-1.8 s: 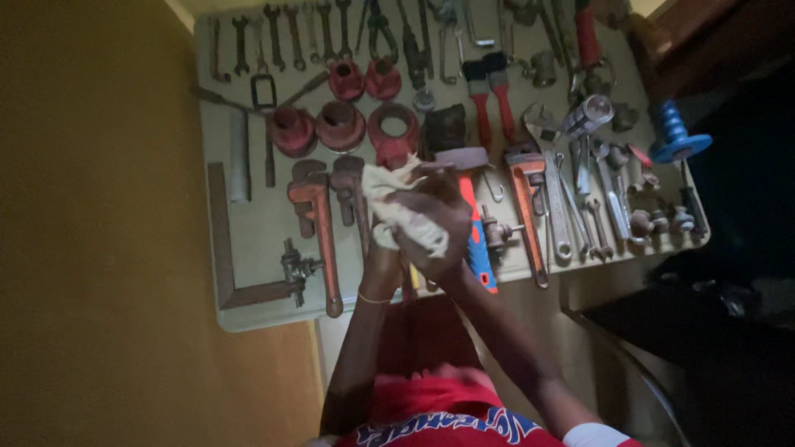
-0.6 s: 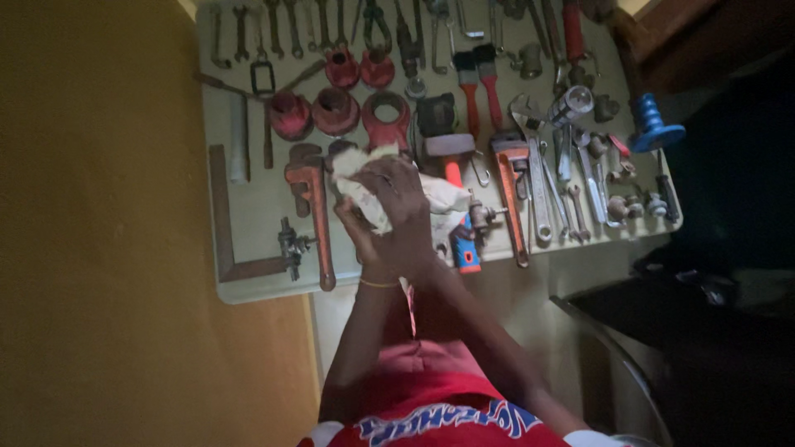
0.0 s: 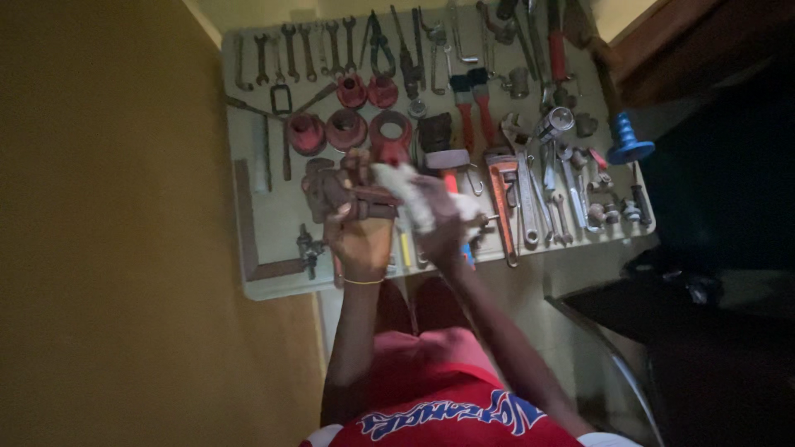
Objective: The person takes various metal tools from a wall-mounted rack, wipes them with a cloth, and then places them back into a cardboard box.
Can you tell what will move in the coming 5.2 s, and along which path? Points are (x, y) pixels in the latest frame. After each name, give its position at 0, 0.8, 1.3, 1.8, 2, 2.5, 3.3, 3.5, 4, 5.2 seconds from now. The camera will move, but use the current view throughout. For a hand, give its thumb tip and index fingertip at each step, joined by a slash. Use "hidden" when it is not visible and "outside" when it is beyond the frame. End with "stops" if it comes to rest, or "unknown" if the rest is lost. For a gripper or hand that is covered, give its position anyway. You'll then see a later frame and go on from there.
stained white cloth: (420, 196) (457, 133) (346, 160) (331, 205) (363, 151) (348, 166) (424, 125) (356, 183) (378, 160) (404, 128)
rusty dark red pipe wrench: (360, 199) (373, 180) (359, 105) (371, 155) (352, 223) (361, 215) (352, 162) (374, 121) (394, 93) (393, 215)
left hand: (346, 209)/(353, 177) (336, 185)/(341, 186) (345, 191)/(354, 209) (328, 219)/(359, 214) (336, 204)/(360, 199) (338, 200)/(348, 188) (330, 183)/(362, 207) (327, 169)/(359, 183) (348, 166)/(383, 174) (367, 193)/(408, 218)
right hand: (399, 209)/(410, 180) (470, 145)/(459, 105) (342, 199)/(347, 142) (328, 183)/(323, 149) (361, 145)/(368, 113) (339, 176)/(350, 146) (414, 118)/(424, 93) (367, 188)/(369, 158) (375, 164)/(384, 123) (394, 109)/(410, 83)

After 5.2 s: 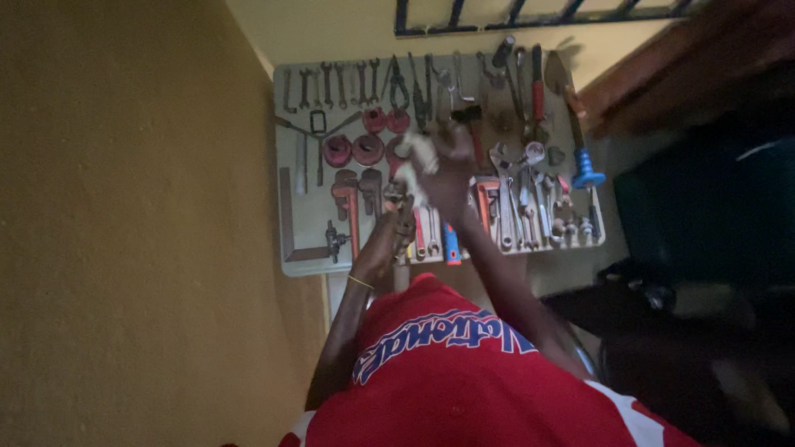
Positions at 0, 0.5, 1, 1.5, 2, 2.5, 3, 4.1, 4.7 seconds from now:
stained white cloth: (416, 163) (404, 177) (428, 156) (464, 123) (472, 117) (405, 167) (432, 160) (445, 155) (466, 128)
rusty dark red pipe wrench: (405, 217) (401, 238) (413, 220) (416, 201) (418, 218) (398, 228) (383, 173) (388, 200) (407, 175)
left hand: (390, 202)/(414, 220) (389, 194)/(408, 195) (410, 198)/(423, 211) (396, 200)/(418, 225) (398, 216)/(414, 246) (386, 189)/(400, 200) (396, 174)/(399, 176) (361, 195)/(398, 204) (425, 189)/(431, 166)
right hand: (411, 151)/(422, 135) (393, 196)/(411, 161) (429, 171)/(429, 132) (461, 113)/(475, 102) (459, 114)/(467, 107) (394, 175)/(417, 133) (435, 170)/(459, 148) (441, 177)/(436, 146) (455, 138)/(482, 124)

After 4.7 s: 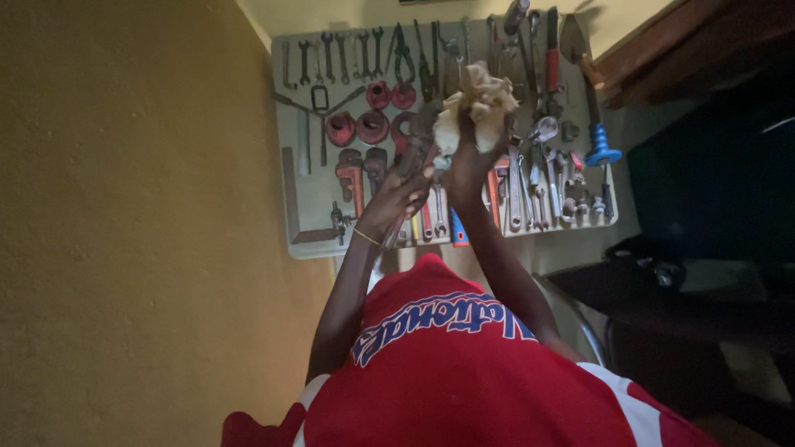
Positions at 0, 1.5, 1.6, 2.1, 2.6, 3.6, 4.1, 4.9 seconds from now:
stained white cloth: (475, 107) (437, 141) (421, 141) (422, 157) (424, 147) (414, 154) (433, 141) (428, 166)
rusty dark red pipe wrench: (412, 159) (395, 156) (400, 182) (398, 180) (393, 190) (416, 204) (418, 195) (399, 208)
left hand: (432, 174)/(438, 149) (397, 181)/(383, 145) (398, 183)/(396, 165) (405, 188)/(395, 161) (406, 189)/(401, 196) (427, 205)/(429, 212) (427, 211)/(437, 189) (409, 228)/(411, 199)
right hand: (464, 118)/(492, 102) (429, 161)/(435, 133) (414, 152)/(424, 136) (412, 156)/(419, 147) (413, 156)/(417, 139) (413, 155)/(437, 122) (417, 141)/(445, 116) (408, 153)/(418, 140)

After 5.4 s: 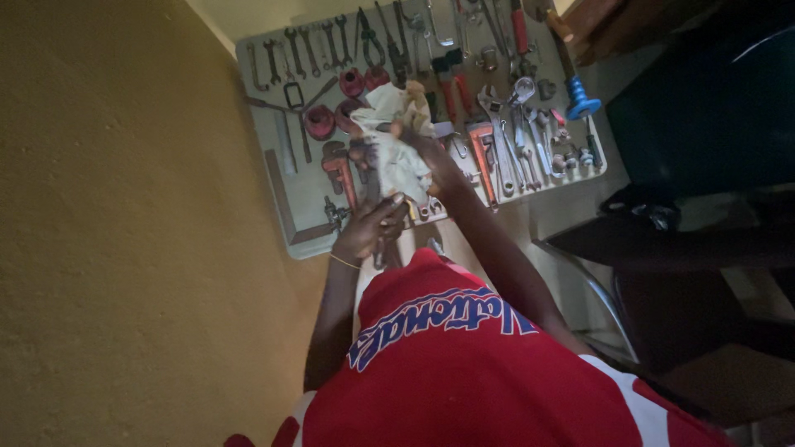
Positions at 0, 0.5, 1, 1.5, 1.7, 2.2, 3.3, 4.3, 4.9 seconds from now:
stained white cloth: (397, 137) (405, 138) (384, 134) (353, 185) (415, 110) (409, 131) (409, 144) (399, 146) (422, 104)
rusty dark red pipe wrench: (375, 189) (380, 184) (383, 207) (305, 171) (343, 169) (324, 162) (339, 206) (376, 228) (381, 208)
left hand: (400, 199)/(407, 192) (399, 198)/(395, 202) (387, 199)/(366, 163) (302, 176)/(321, 178) (304, 167)/(325, 141) (283, 171)/(292, 127) (343, 248)/(336, 193) (362, 200)/(387, 220) (352, 217)/(384, 238)
right hand: (402, 134)/(386, 131) (407, 128)/(419, 113) (359, 165)/(364, 147) (348, 211)/(336, 201) (390, 148)/(420, 118) (403, 147)/(406, 135) (421, 134)/(405, 129) (394, 143)/(402, 116) (432, 116)/(445, 94)

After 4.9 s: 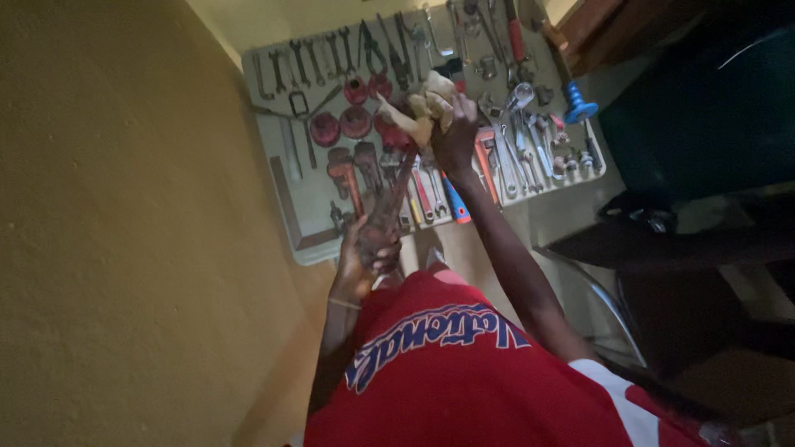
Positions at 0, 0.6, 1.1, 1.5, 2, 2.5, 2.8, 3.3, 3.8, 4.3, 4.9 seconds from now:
stained white cloth: (422, 109) (384, 200) (375, 197) stops
rusty dark red pipe wrench: (389, 205) (355, 196) (450, 186) (563, 283) outside outside outside outside outside outside outside
left hand: (360, 215)/(393, 235) (325, 215)/(360, 226) (385, 179)/(416, 172) (500, 250)/(535, 226) outside outside outside outside outside outside outside
right hand: (435, 117)/(448, 95) (374, 171)/(378, 157) (495, 166)/(487, 163) (608, 295)/(601, 292) outside outside outside outside outside outside outside

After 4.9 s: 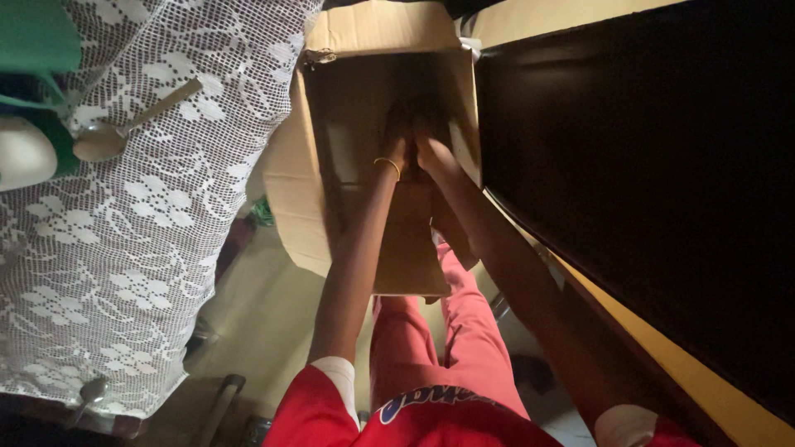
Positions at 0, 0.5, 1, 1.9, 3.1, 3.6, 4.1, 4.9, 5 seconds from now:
left hand: (412, 105)/(408, 106) (414, 105)/(418, 114) (419, 102)/(422, 99) (324, 446)/(340, 415) outside outside outside outside outside
right hand: (417, 121)/(414, 119) (422, 126)/(418, 121) (431, 156)/(427, 144) outside outside outside outside outside outside

